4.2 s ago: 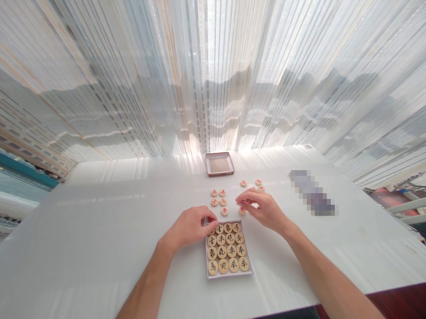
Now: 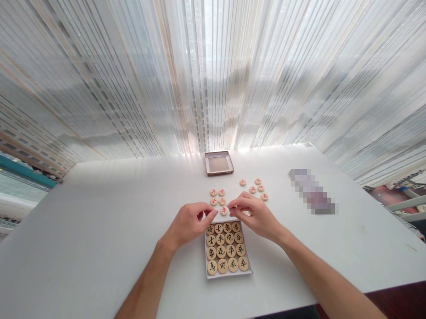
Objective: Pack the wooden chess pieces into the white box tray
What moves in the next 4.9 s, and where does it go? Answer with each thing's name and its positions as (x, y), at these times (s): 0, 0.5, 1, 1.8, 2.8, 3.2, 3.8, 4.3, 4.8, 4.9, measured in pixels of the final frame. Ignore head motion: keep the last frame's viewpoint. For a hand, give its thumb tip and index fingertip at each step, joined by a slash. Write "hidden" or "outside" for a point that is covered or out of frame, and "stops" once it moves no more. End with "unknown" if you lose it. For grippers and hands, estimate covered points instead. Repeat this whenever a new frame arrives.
wooden chess piece with red general character: hidden (221, 213) (218, 214) (211, 227) stops
left hand: (217, 212)/(215, 218) (220, 216)/(219, 212) (220, 217)/(222, 216) (215, 224)/(214, 224) (214, 227)/(211, 227) (214, 223)/(211, 226) stops
right hand: (233, 209)/(227, 209) (229, 217)/(220, 212) (227, 220)/(218, 215) (232, 213)/(224, 210) (243, 199)/(237, 197) (248, 193)/(244, 190) (267, 179)/(264, 175) (261, 180)/(258, 179) (250, 196)/(249, 198) (249, 198)/(248, 199)

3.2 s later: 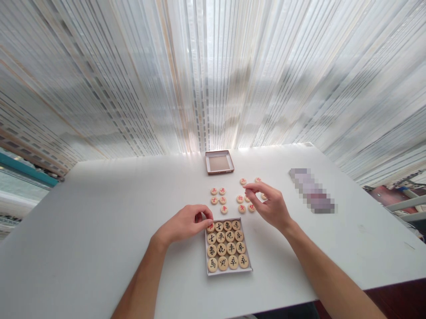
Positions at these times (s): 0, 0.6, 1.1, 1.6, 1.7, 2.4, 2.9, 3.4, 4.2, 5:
wooden chess piece with red advisor character: (248, 198) (248, 198) (248, 198) (248, 198) (248, 198) (249, 197) (248, 198) (250, 195) (226, 206) (222, 209)
left hand: (214, 222)/(212, 224) (212, 222)/(211, 225) (214, 220)/(211, 222) (213, 223)/(212, 223) (212, 222)/(212, 223) (214, 220)/(212, 223) (215, 221)/(213, 223) (215, 220)/(213, 223) (225, 217)/(224, 210) (225, 214)/(222, 209)
right hand: (248, 192)/(244, 189) (267, 178)/(265, 174) (261, 179)/(258, 178) (250, 194)/(250, 197) (249, 197)/(249, 198) (248, 197)/(247, 197) (248, 198)/(248, 198) (249, 194)/(249, 196) (233, 212)/(223, 204) (228, 216)/(223, 207)

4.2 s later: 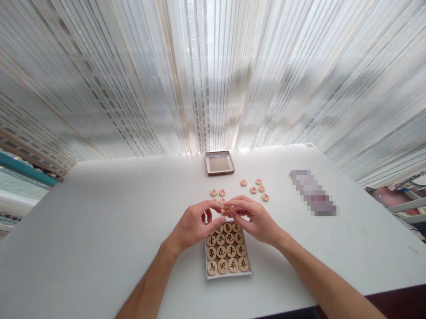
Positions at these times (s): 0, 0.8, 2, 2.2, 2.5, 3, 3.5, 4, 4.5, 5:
left hand: (225, 219)/(224, 211) (225, 216)/(222, 211) (224, 215)/(224, 205) (224, 214)/(225, 205) (224, 214)/(225, 203) (225, 217)/(228, 212) (226, 219)/(228, 210) (224, 214)/(226, 206) (223, 213)/(221, 210) (219, 210)/(222, 209)

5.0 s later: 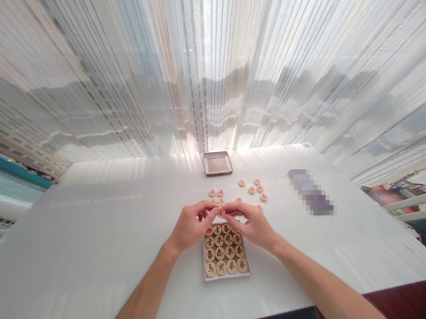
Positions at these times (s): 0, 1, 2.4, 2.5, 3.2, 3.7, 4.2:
left hand: (218, 211)/(221, 210) (220, 213)/(222, 211) (221, 215)/(223, 211) (222, 216)/(224, 211) (221, 213)/(223, 211) (219, 213)/(222, 211) (215, 225)/(213, 219)

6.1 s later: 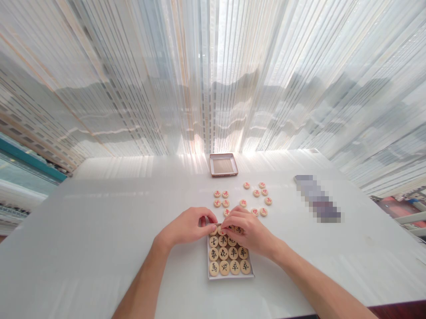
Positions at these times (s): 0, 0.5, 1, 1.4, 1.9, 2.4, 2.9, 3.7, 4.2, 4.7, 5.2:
left hand: (216, 227)/(217, 227) (216, 228)/(217, 227) (218, 228)/(217, 227) (220, 228)/(218, 227) (218, 227)/(218, 227) (217, 228)/(217, 227) (217, 227)/(218, 227) (217, 215)/(215, 223) stops
right hand: (225, 230)/(222, 233) (225, 227)/(221, 229) (224, 226)/(222, 229) (230, 220)/(226, 220) (233, 220)/(230, 211) (226, 232)/(223, 217) (227, 232)/(224, 217) (245, 203)/(242, 205) (248, 199)/(244, 201) (249, 201)/(244, 199) (247, 200)/(242, 198)

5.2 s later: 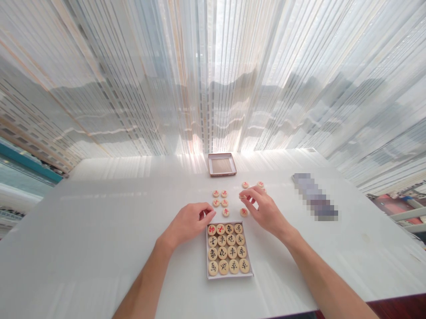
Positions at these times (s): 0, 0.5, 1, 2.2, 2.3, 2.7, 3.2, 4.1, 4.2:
wooden chess piece with red elephant character: (244, 196) (225, 212) stops
left hand: (215, 212)/(214, 220) (223, 217)/(226, 212) (225, 212)/(226, 212) (228, 218)/(225, 208) (228, 218)/(225, 208) (226, 216)/(224, 211) (226, 215)/(225, 210) (223, 215)/(228, 210) (221, 211)/(224, 208)
right hand: (245, 199)/(240, 198) (233, 216)/(228, 213) (233, 217)/(227, 211) (234, 218)/(227, 209) (234, 218)/(228, 207) (234, 218)/(227, 206) (233, 217)/(227, 207) (231, 217)/(227, 210) (234, 214)/(229, 209)

